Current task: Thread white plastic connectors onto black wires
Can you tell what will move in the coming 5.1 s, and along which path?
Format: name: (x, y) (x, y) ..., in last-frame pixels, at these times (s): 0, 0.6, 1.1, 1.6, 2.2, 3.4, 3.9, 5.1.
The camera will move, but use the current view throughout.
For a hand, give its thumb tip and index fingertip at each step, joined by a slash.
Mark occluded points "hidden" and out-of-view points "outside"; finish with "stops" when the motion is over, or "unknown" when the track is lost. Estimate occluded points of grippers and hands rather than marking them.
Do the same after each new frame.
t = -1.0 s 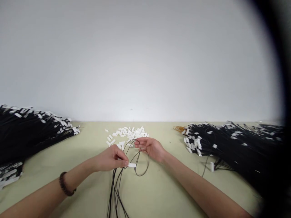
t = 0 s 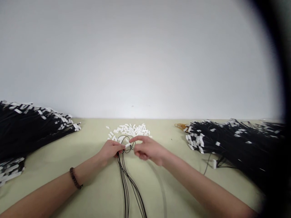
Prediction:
black wire harness with white connectors: (122, 160) (122, 161) (122, 162) (122, 163) (122, 164) (115, 150) (127, 168) (122, 162)
left hand: (126, 146)/(124, 152) (125, 145)/(124, 149) (124, 143)/(124, 146) (124, 143)/(124, 147) (124, 144)/(124, 148) (116, 129)/(116, 130) (134, 159)/(133, 165) (125, 146)/(125, 148)
right hand: (137, 151)/(130, 145) (175, 104)/(170, 106) (136, 151)/(137, 159) (136, 152)/(137, 159) (136, 154)/(140, 159) (132, 151)/(130, 151) (149, 136)/(142, 137) (158, 133)/(150, 134)

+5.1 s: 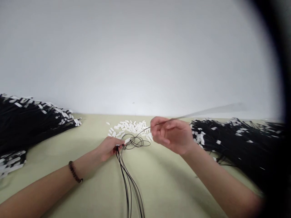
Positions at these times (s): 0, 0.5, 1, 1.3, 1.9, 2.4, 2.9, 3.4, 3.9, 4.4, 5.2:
left hand: (125, 142)/(125, 144) (125, 140)/(125, 143) (125, 140)/(124, 144) (125, 140)/(125, 144) (125, 141)/(125, 145) (126, 141)/(125, 145) (126, 140)/(125, 146) (126, 141)/(126, 146) (128, 146)/(124, 152) (128, 146)/(124, 153) (129, 151)/(127, 156)
right hand: (159, 129)/(151, 130) (178, 105)/(171, 108) (137, 151)/(139, 156) (137, 149)/(140, 155) (137, 150)/(139, 154) (138, 152)/(140, 155) (138, 151)/(139, 155) (138, 151)/(139, 154) (136, 151)/(138, 153) (135, 151)/(135, 154) (145, 137)/(138, 135)

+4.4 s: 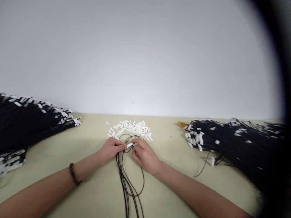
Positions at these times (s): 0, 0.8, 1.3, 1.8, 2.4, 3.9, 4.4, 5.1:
black wire harness with white connectors: (121, 162) (122, 157) (118, 162) (117, 160) (118, 158) (118, 161) (117, 161) (108, 140)
left hand: (128, 146)/(124, 153) (128, 151)/(126, 156) (127, 147)/(125, 153) (123, 141)/(121, 146) (123, 141)/(122, 145) (125, 146)/(125, 149) (126, 148)/(124, 153) (110, 120)/(111, 122)
right hand: (135, 151)/(134, 153) (145, 137)/(138, 135) (127, 166)/(124, 168) (136, 147)/(127, 142) (152, 125)/(151, 124) (134, 151)/(135, 154) (134, 154)/(131, 154) (136, 143)/(134, 146)

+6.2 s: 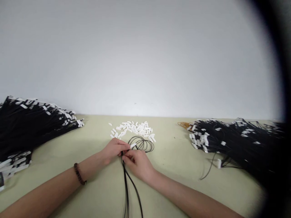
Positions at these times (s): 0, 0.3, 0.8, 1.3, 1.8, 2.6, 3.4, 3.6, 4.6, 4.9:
black wire harness with white connectors: (124, 162) (125, 161) (125, 158) (125, 157) (126, 156) (126, 158) stops
left hand: (131, 147)/(131, 151) (131, 146)/(131, 151) (128, 144)/(129, 148) (127, 142)/(128, 146) (127, 141)/(128, 144) (128, 142)/(128, 147) (128, 142)/(129, 146) (128, 142)/(129, 146) (127, 142)/(129, 146) (129, 144)/(130, 149)
right hand: (127, 158)/(127, 164) (128, 157)/(127, 163) (151, 147)/(146, 151) (176, 112)/(171, 112) (153, 134)/(150, 131) (136, 151)/(135, 155) (135, 151)/(135, 155) (136, 151)/(135, 155) (134, 147)/(132, 153) (134, 150)/(133, 155)

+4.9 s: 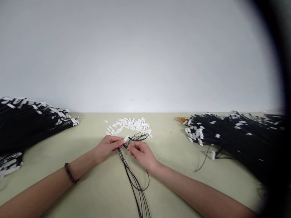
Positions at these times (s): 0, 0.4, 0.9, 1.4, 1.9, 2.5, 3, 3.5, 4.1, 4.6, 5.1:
black wire harness with white connectors: (123, 156) (123, 158) (123, 160) (124, 158) (116, 145) (122, 160) (118, 161) (119, 159) (121, 157) stops
left hand: (124, 141)/(126, 146) (125, 141)/(127, 146) (126, 145)/(127, 151) (126, 142)/(127, 146) (116, 127)/(117, 131) (128, 152)/(128, 155) (126, 147)/(125, 152) (126, 145)/(125, 151) (126, 142)/(126, 146) (124, 139)/(125, 143) (124, 139)/(124, 144)
right hand: (130, 147)/(129, 152) (130, 146)/(129, 151) (131, 147)/(130, 152) (129, 145)/(128, 150) (143, 163)/(141, 168) (126, 132)/(123, 131) (124, 156)/(125, 163) (126, 158)/(125, 161) (176, 106)/(169, 104) (139, 133)/(138, 133) (132, 148)/(133, 153)

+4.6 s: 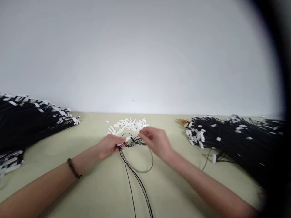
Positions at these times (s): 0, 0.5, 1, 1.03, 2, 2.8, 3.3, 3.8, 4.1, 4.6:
black wire harness with white connectors: (125, 155) (124, 156) (124, 157) (124, 157) (125, 156) (132, 167) (125, 161) (125, 159) (125, 158) (125, 157)
left hand: (126, 139)/(127, 144) (126, 140)/(127, 145) (127, 140)/(127, 146) (127, 140)/(127, 146) (128, 140)/(129, 144) (135, 159)/(134, 164) (131, 147)/(128, 154) (130, 144)/(129, 150) (128, 143)/(130, 147) (128, 144)/(128, 148)
right hand: (142, 134)/(141, 134) (135, 149)/(135, 154) (135, 150)/(135, 154) (135, 150)/(135, 154) (135, 148)/(133, 153) (140, 133)/(133, 140) (128, 156)/(128, 162) (127, 155)/(128, 161) (128, 154)/(128, 159) (131, 160)/(131, 162)

